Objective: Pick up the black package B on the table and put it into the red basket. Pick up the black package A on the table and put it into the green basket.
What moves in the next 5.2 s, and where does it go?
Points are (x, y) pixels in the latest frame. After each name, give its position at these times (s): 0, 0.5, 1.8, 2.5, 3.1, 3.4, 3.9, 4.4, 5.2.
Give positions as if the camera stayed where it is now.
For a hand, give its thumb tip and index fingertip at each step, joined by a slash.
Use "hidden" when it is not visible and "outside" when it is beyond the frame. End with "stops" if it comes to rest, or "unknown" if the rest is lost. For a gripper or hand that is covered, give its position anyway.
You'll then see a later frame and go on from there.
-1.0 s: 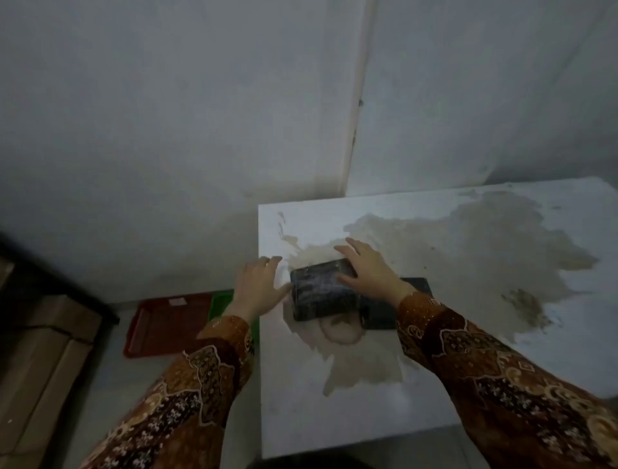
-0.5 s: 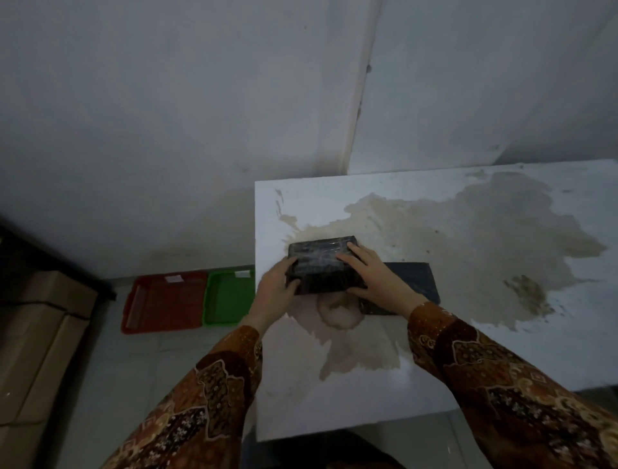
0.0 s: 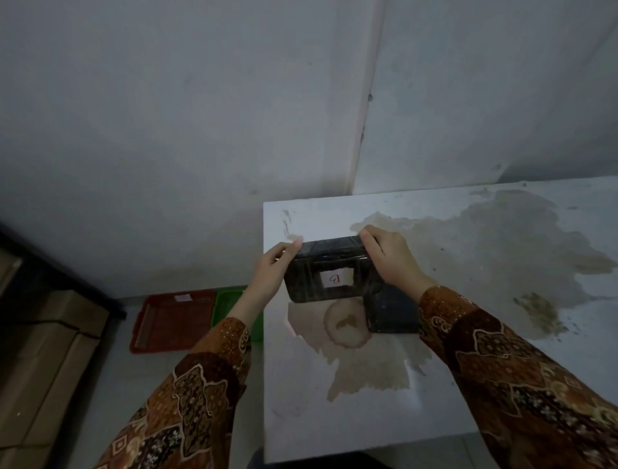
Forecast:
black package labeled B: (330, 270) (298, 298) (144, 341) (178, 324) stops
black package labeled A: (397, 309) (397, 309) (397, 309) (397, 309) (397, 309) (397, 309) (397, 309) (412, 295) (333, 305)
left hand: (300, 239)/(306, 256) (296, 270)/(290, 245) (129, 337)/(127, 343) (169, 320)/(166, 318) (133, 310)/(137, 306) (175, 307)/(183, 296) (368, 323)/(367, 290) (391, 303)/(386, 283) (344, 285)/(346, 268)
right hand: (362, 229)/(365, 250) (300, 279)/(299, 258) (158, 329)/(169, 327) (189, 326)/(196, 324) (159, 316)/(167, 313) (229, 329)/(240, 319) (425, 331)/(441, 299) (430, 316)/(438, 286) (353, 292)/(358, 257)

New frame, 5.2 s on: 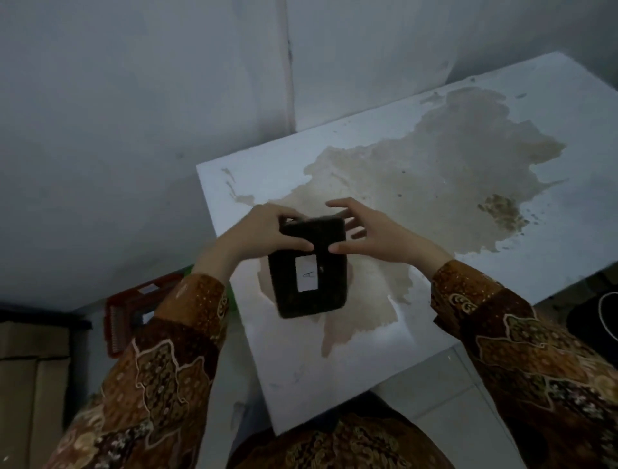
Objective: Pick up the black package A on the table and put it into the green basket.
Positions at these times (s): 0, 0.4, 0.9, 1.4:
black package labeled A: (308, 267) (168, 265) (163, 310) (224, 288)
left hand: (315, 244)/(313, 222) (133, 267)/(122, 250) (141, 318)/(133, 316) (211, 300)/(210, 295)
right hand: (327, 248)/(324, 206) (185, 250)/(191, 238) (178, 306)/(189, 300) (238, 291)/(245, 283)

